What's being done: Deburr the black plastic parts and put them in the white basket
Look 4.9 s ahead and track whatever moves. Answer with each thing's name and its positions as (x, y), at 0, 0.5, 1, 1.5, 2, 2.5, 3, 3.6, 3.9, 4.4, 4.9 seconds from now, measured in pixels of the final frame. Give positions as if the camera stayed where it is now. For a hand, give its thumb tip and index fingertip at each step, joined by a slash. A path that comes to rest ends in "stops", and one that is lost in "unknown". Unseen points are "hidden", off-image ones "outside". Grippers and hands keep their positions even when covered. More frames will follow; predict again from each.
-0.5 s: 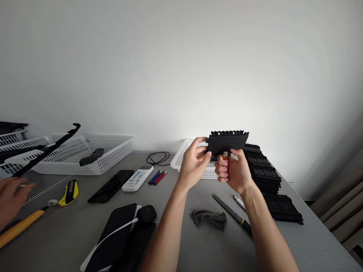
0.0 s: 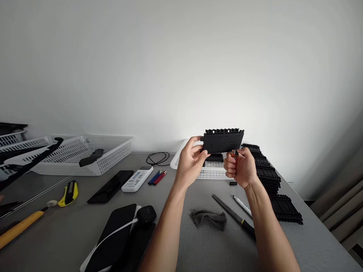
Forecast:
black plastic part with notched edges: (223, 141) (223, 141) (210, 137) (214, 140) (215, 153) (218, 151) (223, 158) (222, 159) (218, 154) stops
orange lighter: (234, 156) (234, 155) (226, 163) (215, 202) (219, 209) stops
metal file with yellow-black handle: (235, 215) (235, 215) (235, 215) (235, 215) (228, 221) (236, 212) (240, 159) (249, 146) (248, 148) (243, 148) (222, 154)
left hand: (210, 150)/(207, 139) (210, 150)/(207, 140) (202, 146)/(196, 141) (202, 147)/(198, 141) (207, 157)/(203, 156) (204, 155)/(205, 160) (205, 156)/(210, 159) (217, 154)/(214, 146) (209, 151)/(206, 142) (213, 154)/(209, 145) (210, 152)/(208, 144)
right hand: (235, 151)/(237, 161) (234, 150)/(235, 160) (224, 164)/(224, 170) (216, 208)/(216, 207) (241, 223)/(238, 212) (248, 202)/(246, 208) (239, 152)/(242, 159) (236, 149)/(239, 151) (239, 149)/(239, 149) (235, 149)/(238, 152) (227, 157)/(238, 165)

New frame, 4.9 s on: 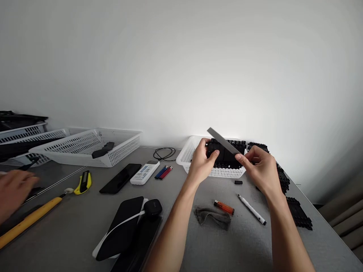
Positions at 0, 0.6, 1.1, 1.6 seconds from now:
metal file with yellow-black handle: (237, 153) (243, 152) (247, 151) (247, 152)
right hand: (237, 155)/(247, 164) (241, 153)/(254, 165) (243, 154)/(256, 166) (243, 153)/(257, 166)

